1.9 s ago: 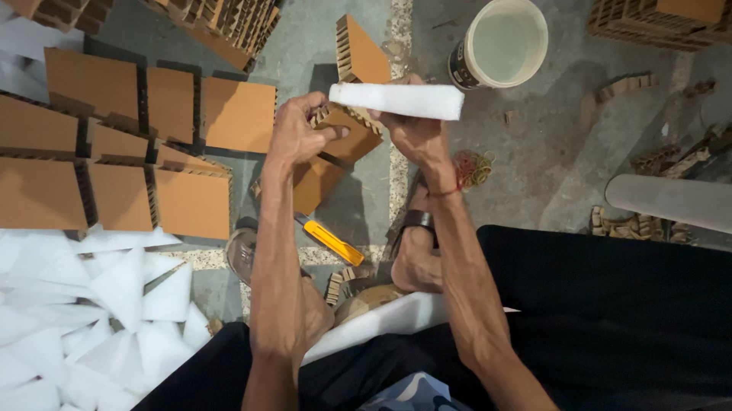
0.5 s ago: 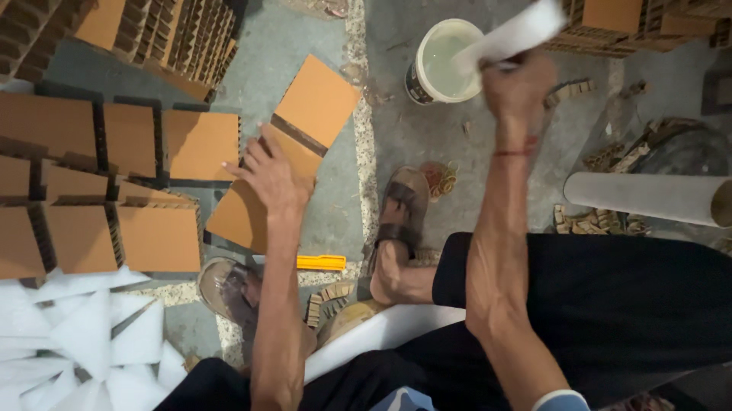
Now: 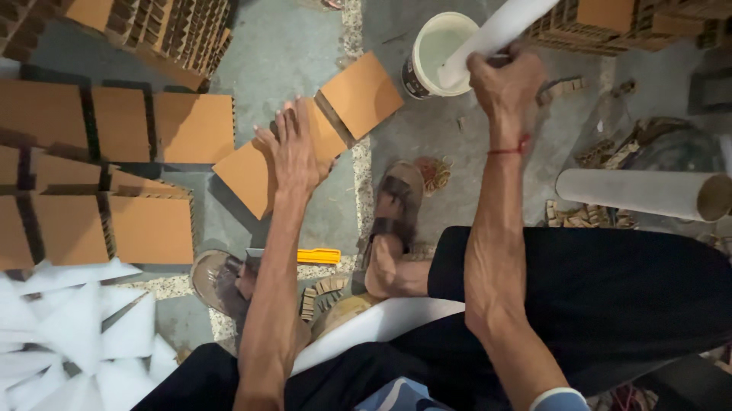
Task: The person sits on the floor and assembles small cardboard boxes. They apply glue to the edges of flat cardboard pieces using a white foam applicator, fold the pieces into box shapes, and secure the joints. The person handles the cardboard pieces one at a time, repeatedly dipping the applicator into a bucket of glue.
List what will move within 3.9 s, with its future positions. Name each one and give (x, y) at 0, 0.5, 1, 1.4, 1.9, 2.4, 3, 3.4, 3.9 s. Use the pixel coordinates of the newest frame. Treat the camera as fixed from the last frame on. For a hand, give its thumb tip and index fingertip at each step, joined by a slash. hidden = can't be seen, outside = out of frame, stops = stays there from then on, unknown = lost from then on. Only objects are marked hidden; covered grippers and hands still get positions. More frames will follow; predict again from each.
white foam applicator: (500, 32) (496, 32) (415, 110) (384, 123) (368, 107) (348, 55) (356, 82) (381, 95) (368, 93)
left hand: (335, 162)/(296, 98) (335, 160)/(294, 112) (334, 157)/(295, 121) (336, 159)/(296, 119) (320, 159)/(297, 118) (327, 162)/(300, 123) (321, 156)/(296, 119) (329, 156)/(297, 118) (332, 159)/(301, 118)
right hand: (477, 54)/(490, 47) (468, 64)/(479, 58) (394, 124)/(399, 109) (365, 131)/(369, 122) (350, 108)/(350, 102) (333, 75)/(347, 63) (343, 105)/(341, 79) (366, 118)/(363, 97) (358, 110)/(356, 93)

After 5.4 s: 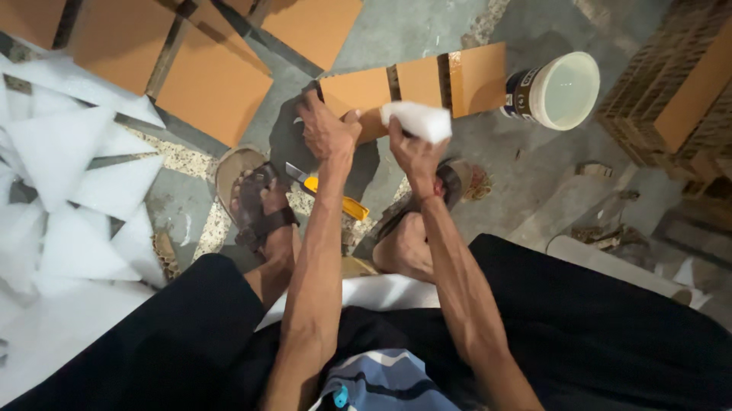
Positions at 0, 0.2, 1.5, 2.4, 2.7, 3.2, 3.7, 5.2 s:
three-panel honeycomb cardboard piece: (417, 85) (415, 77) (410, 87) (412, 92) (415, 88) (422, 94) (419, 91) (366, 102)
white foam applicator: (417, 120) (416, 92) (433, 69) (429, 74) (421, 102) (594, 122) (528, 110) (501, 134)
left hand: (358, 113)/(316, 94) (355, 113)/(316, 91) (358, 110)/(319, 92) (358, 109)/(317, 90) (356, 111)/(314, 87) (355, 111)/(315, 87) (350, 109)/(310, 86) (333, 107)/(315, 92)
right hand: (393, 117)/(395, 115) (391, 89)/(397, 88) (409, 89)/(413, 85) (408, 89)/(416, 84) (406, 129)/(410, 134) (564, 121)/(562, 109) (536, 141)/(586, 109) (453, 152)/(456, 148)

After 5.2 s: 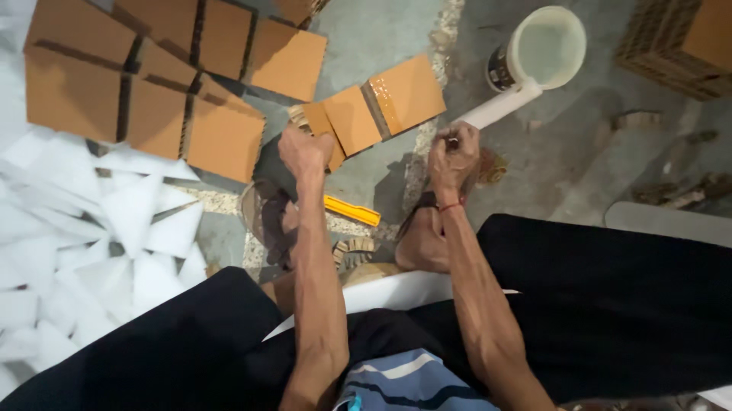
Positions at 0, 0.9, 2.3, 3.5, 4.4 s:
left hand: (324, 132)/(309, 124) (334, 119)/(312, 108) (333, 116)/(312, 99) stops
right hand: (446, 139)/(446, 135) (411, 98)/(439, 82) (373, 105)/(386, 94) (372, 112)/(387, 96) (371, 113)/(386, 97)

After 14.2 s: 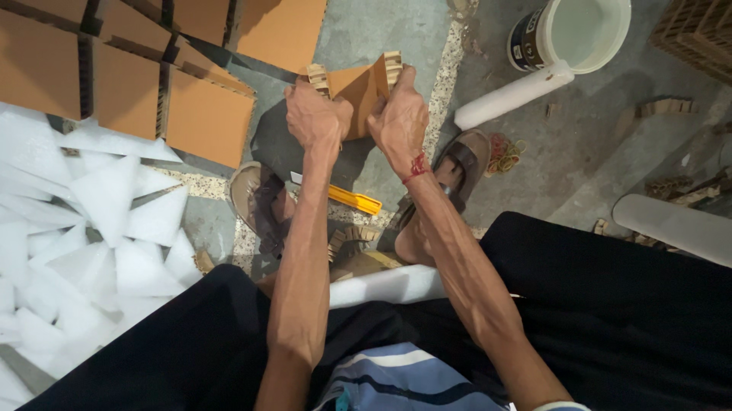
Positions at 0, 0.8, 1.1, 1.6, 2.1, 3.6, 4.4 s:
three-panel honeycomb cardboard piece: (355, 97) (355, 98) (355, 98) (355, 98) (356, 98) (402, 76) (381, 64)
left hand: (337, 100)/(313, 81) (337, 100)/(312, 82) (337, 98)/(312, 82) (338, 97)/(312, 80) (339, 98)/(311, 79) (394, 129)/(353, 92) (326, 82)/(267, 61)
right hand: (383, 98)/(401, 80) (384, 98)/(401, 80) (382, 99)/(401, 75) (384, 97)/(402, 77) (383, 97)/(401, 79) (426, 139)/(430, 113) (547, 139)/(549, 143)

